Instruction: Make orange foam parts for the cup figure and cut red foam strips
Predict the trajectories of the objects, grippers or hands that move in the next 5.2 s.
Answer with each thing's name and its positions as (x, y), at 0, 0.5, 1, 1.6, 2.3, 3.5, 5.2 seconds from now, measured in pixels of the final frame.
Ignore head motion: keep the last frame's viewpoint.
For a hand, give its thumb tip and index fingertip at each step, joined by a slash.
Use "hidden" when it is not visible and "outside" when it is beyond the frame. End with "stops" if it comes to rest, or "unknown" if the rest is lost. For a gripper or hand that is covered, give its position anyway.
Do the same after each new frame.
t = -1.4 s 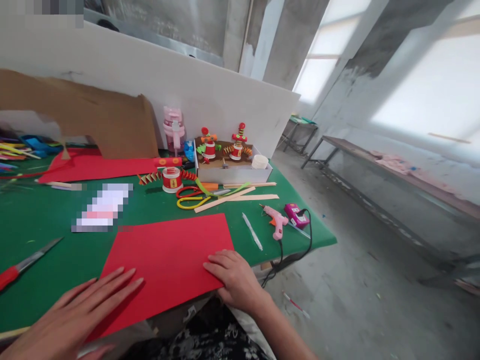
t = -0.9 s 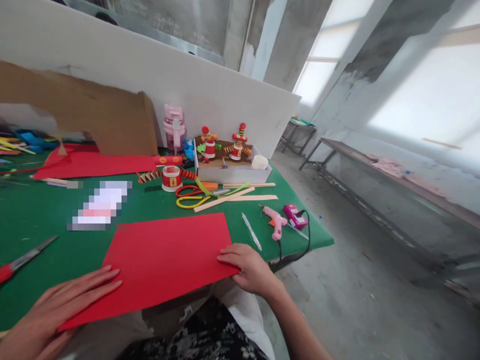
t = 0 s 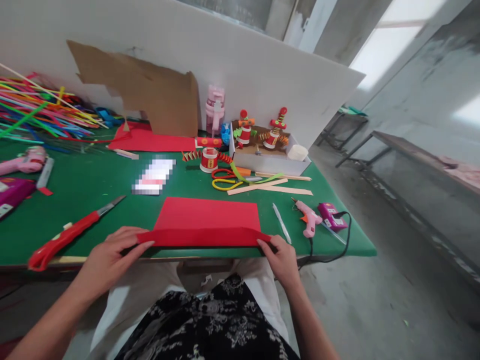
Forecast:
red foam sheet: (207, 224) (204, 230) (197, 237) (214, 236) (214, 230) (209, 233) (209, 232)
left hand: (152, 242)/(150, 245) (126, 246)/(143, 242) (160, 267)/(180, 257) (147, 248)/(171, 238) (160, 237)/(160, 243) (161, 231)/(156, 247) (162, 248)/(195, 238)
right hand: (259, 238)/(257, 243) (263, 253)/(255, 253) (221, 296)/(214, 269) (261, 263)/(254, 264) (260, 231)/(259, 234) (261, 234)/(264, 242) (261, 236)/(262, 234)

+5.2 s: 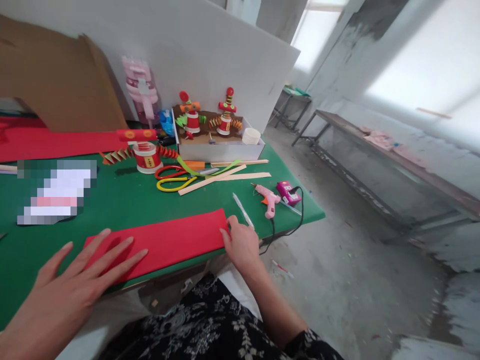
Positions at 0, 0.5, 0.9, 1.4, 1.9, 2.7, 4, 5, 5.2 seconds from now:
red foam sheet: (161, 243) (162, 237) (162, 241) (162, 246) (161, 245) (169, 238) (166, 242) (164, 242) (169, 238)
left hand: (93, 283)/(143, 255) (93, 283)/(134, 263) (91, 283)/(137, 258) (94, 281)/(142, 256) (111, 275)/(139, 242) (136, 299)/(116, 268) (80, 290)/(66, 258) (113, 256)/(104, 229) (79, 270)/(69, 241)
right hand: (224, 229)/(226, 226) (128, 314)/(134, 260) (133, 318)/(150, 252) (174, 293)/(183, 243) (178, 294)/(175, 253) (188, 275)/(176, 248) (216, 260)/(215, 230) (193, 235)/(206, 207) (208, 231)/(218, 208)

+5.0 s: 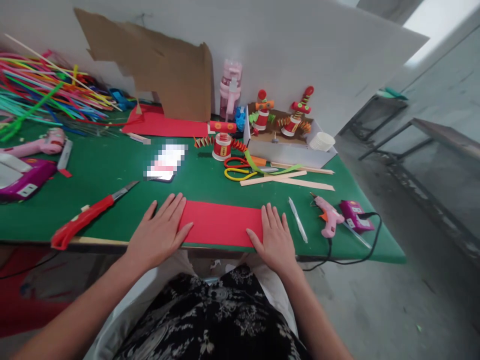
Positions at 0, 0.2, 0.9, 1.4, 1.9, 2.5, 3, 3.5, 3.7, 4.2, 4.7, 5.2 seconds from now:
red foam sheet: (222, 224) (225, 222) (249, 221) (236, 218) (236, 219) (225, 215) (224, 221) (233, 219) (233, 220) (233, 219) hidden hidden
red utility knife: (94, 212) (94, 212) (94, 212) (103, 204) (154, 222) (175, 240) (129, 224) (130, 220) (133, 216) (136, 222) (138, 229) (140, 231)
left hand: (189, 222)/(185, 198) (170, 223)/(165, 200) (161, 249)/(164, 223) (98, 209)/(100, 198) (154, 230)/(164, 223) (175, 248)/(186, 229) (127, 234)/(135, 224) (127, 225)/(140, 212) (129, 218)/(143, 208) (128, 225)/(145, 214) (127, 231)/(148, 221) (126, 233)/(149, 223)
right hand: (246, 228)/(261, 206) (260, 229)/(272, 210) (264, 249)/(272, 224) (236, 252)/(238, 224) (190, 215)/(193, 195) (259, 222)/(263, 203) (248, 223)/(236, 200) (202, 210)/(201, 192) (200, 213)/(199, 194) (199, 214)/(198, 197) unknown

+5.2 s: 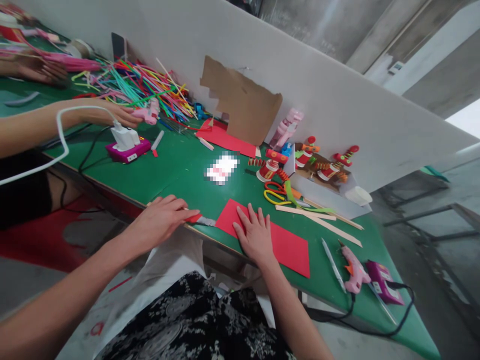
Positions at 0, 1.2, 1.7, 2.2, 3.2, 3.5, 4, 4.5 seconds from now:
red foam sheet: hidden (254, 232) (254, 233) (254, 233) (246, 231) (244, 230) (241, 225) (242, 226)
red utility knife: (191, 218) (188, 214) (191, 216) (196, 220) (204, 225) (197, 222) (200, 221) (200, 226)
left hand: (182, 216)/(199, 215) (180, 212)/(196, 212) (185, 215)/(199, 214) (189, 217)/(204, 216) (199, 224)/(213, 224) (190, 220)/(205, 218) (192, 221)/(207, 218) (194, 224)/(209, 223)

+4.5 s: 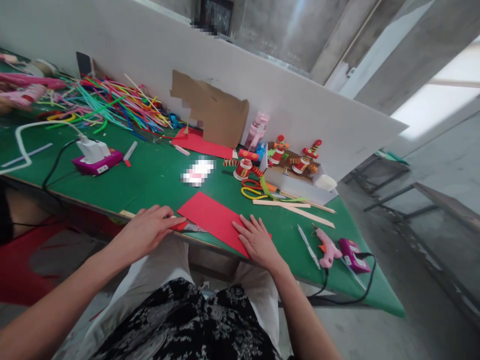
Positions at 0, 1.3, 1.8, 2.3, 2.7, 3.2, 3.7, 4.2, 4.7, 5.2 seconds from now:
red utility knife: (178, 225) (179, 230) (182, 227) (187, 233) (195, 232) (195, 234) (201, 234) stops
left hand: (171, 224)/(187, 222) (174, 230)/(188, 226) (173, 229)/(188, 223) (178, 234)/(191, 226) (186, 236)/(197, 230) (188, 235)/(200, 231) (192, 236)/(205, 231) (188, 233)/(200, 229) (191, 235)/(202, 231) (193, 236)/(204, 232)

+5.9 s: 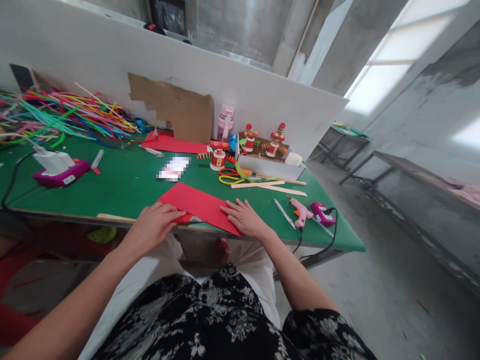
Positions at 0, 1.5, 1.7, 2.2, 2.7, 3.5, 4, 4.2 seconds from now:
red foam sheet: (204, 206) hidden hidden (198, 204) (199, 197) (200, 199) (201, 199) hidden
red utility knife: (181, 218) (193, 222) (193, 222) (196, 224) (190, 216) (197, 219) (202, 222) (203, 222)
left hand: (175, 219)/(186, 214) (179, 224)/(196, 219) (179, 224)/(197, 219) (183, 224)/(200, 220) (177, 216)/(193, 212) (185, 219)/(200, 216) (189, 221)/(204, 218) (189, 221)/(204, 219)

